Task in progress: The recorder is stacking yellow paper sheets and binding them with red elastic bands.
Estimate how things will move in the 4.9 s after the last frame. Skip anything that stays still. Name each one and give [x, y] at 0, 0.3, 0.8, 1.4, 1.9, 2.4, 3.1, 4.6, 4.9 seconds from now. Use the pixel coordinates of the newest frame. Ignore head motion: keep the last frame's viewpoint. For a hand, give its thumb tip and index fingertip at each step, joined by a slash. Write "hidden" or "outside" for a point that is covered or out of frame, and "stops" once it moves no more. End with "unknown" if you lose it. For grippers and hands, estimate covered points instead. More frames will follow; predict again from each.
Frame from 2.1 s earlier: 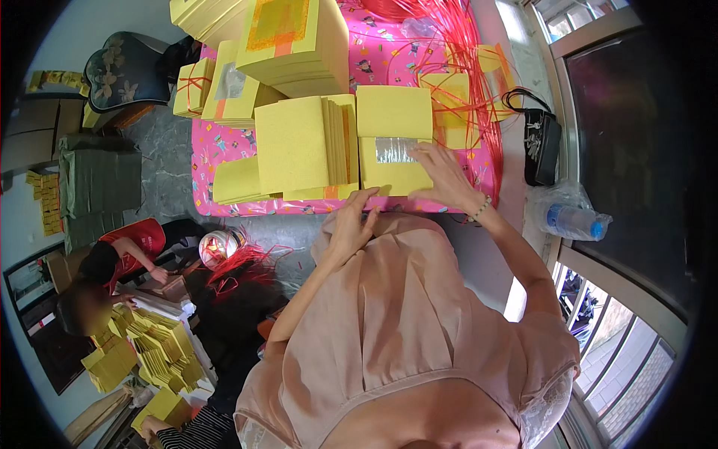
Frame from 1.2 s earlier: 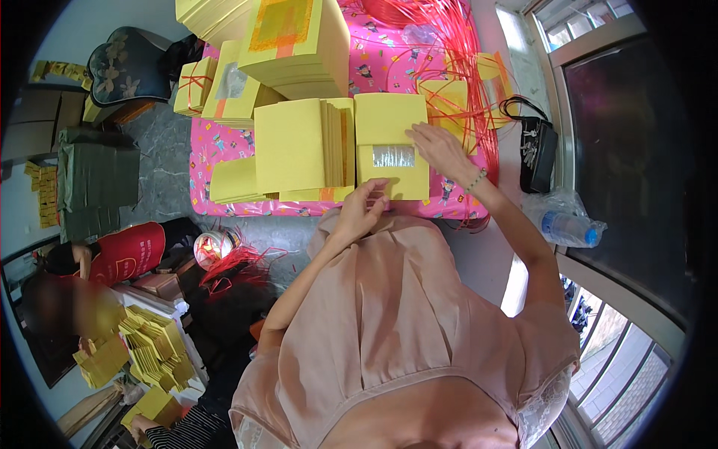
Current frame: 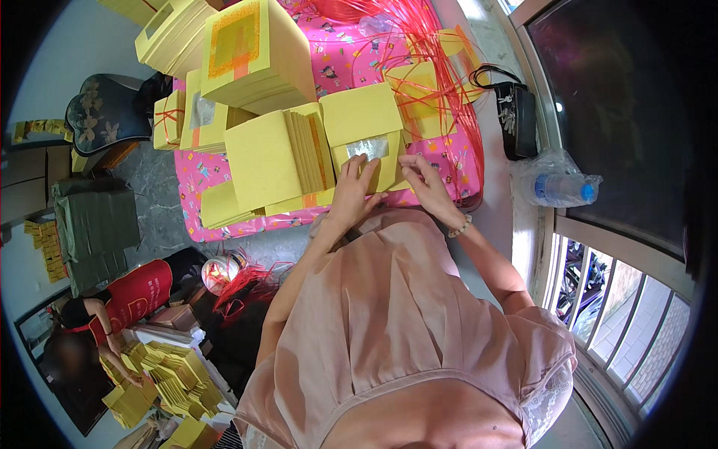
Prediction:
left hand: [380, 193]/[377, 159] [372, 186]/[368, 169] [380, 188]/[373, 165] [373, 165]/[375, 170] [372, 170]/[375, 173] [373, 170]/[376, 174] [375, 170]/[377, 175] [394, 172]/[384, 172] [393, 172]/[386, 173]
right hand: [403, 172]/[400, 160] [397, 165]/[397, 156] [374, 175]/[390, 158] [381, 184]/[395, 163] [385, 188]/[395, 166] [387, 189]/[396, 165] [384, 189]/[395, 167] [388, 187]/[400, 160] [390, 189]/[400, 160]

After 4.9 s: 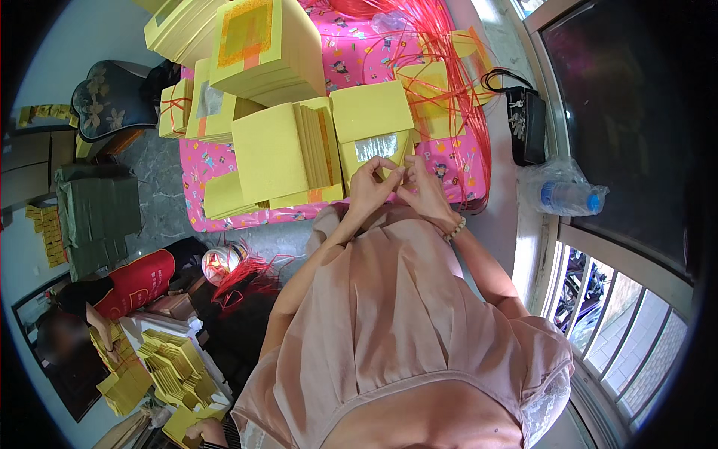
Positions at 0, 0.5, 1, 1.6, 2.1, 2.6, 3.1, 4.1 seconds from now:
folded yellow paper sheet: [371, 111] [371, 111] [371, 111] [371, 112] [376, 106] [374, 102] [390, 133] [394, 136]
left hand: [400, 171]/[392, 172] [399, 170]/[394, 172] [392, 169]/[390, 170] [412, 172]/[408, 160] [371, 137]/[366, 135] [363, 124]/[367, 122] [379, 148]/[333, 122] [377, 147]/[366, 124]
right hand: [396, 188]/[408, 159] [396, 188]/[408, 159] [400, 191]/[412, 158] [422, 149]/[410, 138] [409, 120]/[409, 113] [412, 120]/[421, 109] [425, 131]/[420, 116] [415, 123]/[415, 106]

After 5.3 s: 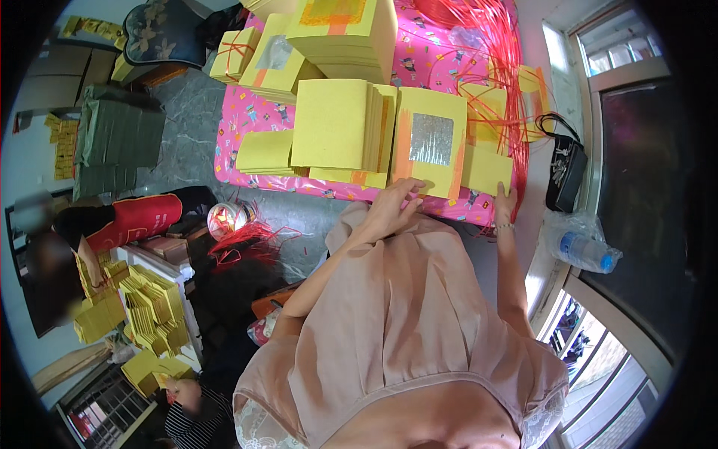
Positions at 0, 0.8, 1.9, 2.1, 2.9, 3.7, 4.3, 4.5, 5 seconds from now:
small stack of folded yellow paper: [266, 153] [266, 153] [266, 153] [266, 153] [277, 158] [258, 158] [289, 110] [312, 115] [321, 114]
left hand: [418, 202]/[421, 185] [257, 148]/[277, 133] [333, 143]/[318, 130] [333, 143]/[317, 130] [282, 155]/[288, 156] [254, 173]/[266, 155] [256, 120]/[280, 107] [292, 116]/[308, 111] [303, 111]/[316, 109]
right hand: [500, 181]/[501, 184] [346, 85]/[345, 76] [339, 132]/[338, 101] [345, 145]/[336, 115] [357, 149]/[349, 117] [355, 148]/[347, 116] [349, 147]/[343, 111] [355, 139]/[352, 98] [372, 112]/[370, 88]

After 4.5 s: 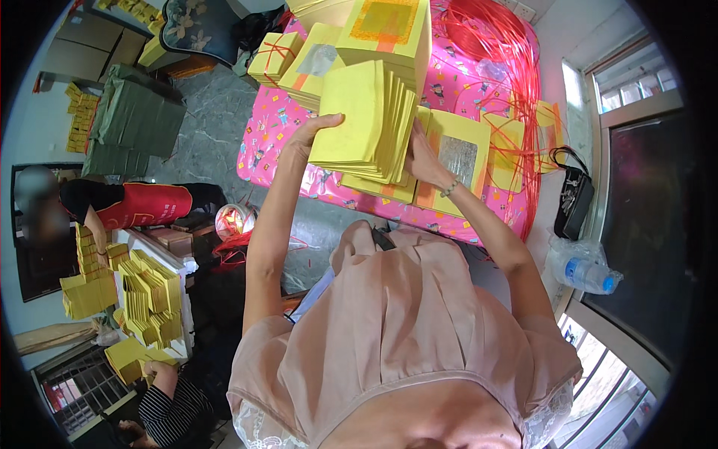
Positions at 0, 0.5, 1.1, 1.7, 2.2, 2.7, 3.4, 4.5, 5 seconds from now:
small stack of folded yellow paper: [359, 119] [375, 121] [373, 123] [367, 125] [374, 120] [384, 114] [376, 113] stops
left hand: [339, 116]/[352, 116] [349, 114]/[359, 116] [357, 117]/[360, 119] [351, 108]/[362, 110] [350, 98]/[365, 101] [327, 84]/[363, 85] [326, 102]/[353, 98] [340, 114]/[364, 110] [349, 115]/[366, 114]
right hand: [393, 150]/[397, 111] [413, 127]/[414, 104] [408, 127]/[416, 105] [408, 125]/[420, 105] [415, 124]/[422, 107] [411, 128]/[418, 103] [413, 140]/[419, 123] [423, 128]/[419, 112] [431, 116]/[422, 102]

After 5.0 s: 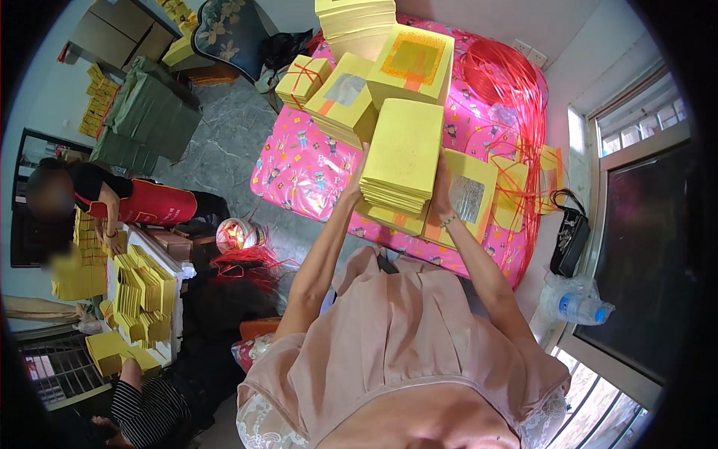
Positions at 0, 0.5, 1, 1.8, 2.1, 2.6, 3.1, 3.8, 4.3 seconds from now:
left hand: [368, 146]/[382, 147] [343, 162]/[368, 161] [363, 197]/[338, 186] unknown
right hand: [444, 155]/[436, 141] [432, 119]/[416, 122] [414, 115]/[408, 128] [407, 118]/[400, 128] [412, 112]/[402, 121] [406, 110]/[399, 119] [401, 101]/[390, 114] [400, 99]/[376, 111] [392, 89]/[369, 107]

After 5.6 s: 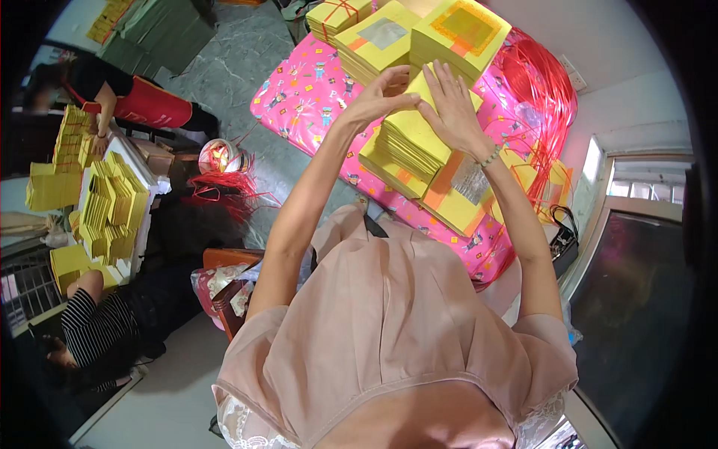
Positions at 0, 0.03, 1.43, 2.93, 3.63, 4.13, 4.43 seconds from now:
small stack of folded yellow paper: [424, 121] [425, 120] [425, 107] [425, 112] stops
red plastic binding string: hidden hidden [516, 181] [423, 37] [465, 65] [425, 111] [414, 118]
left hand: [415, 92]/[407, 72] [420, 97]/[412, 72] [391, 90]/[392, 88] [339, 0]/outside [425, 27]/[436, 31] [362, 58]/[377, 69] [373, 80]/[383, 91]
right hand: [418, 104]/[430, 67] [419, 104]/[430, 67] [512, 195]/[517, 190] [460, 71]/[467, 70] [502, 84]/[480, 73] [478, 151]/[463, 147] [459, 153]/[448, 156]

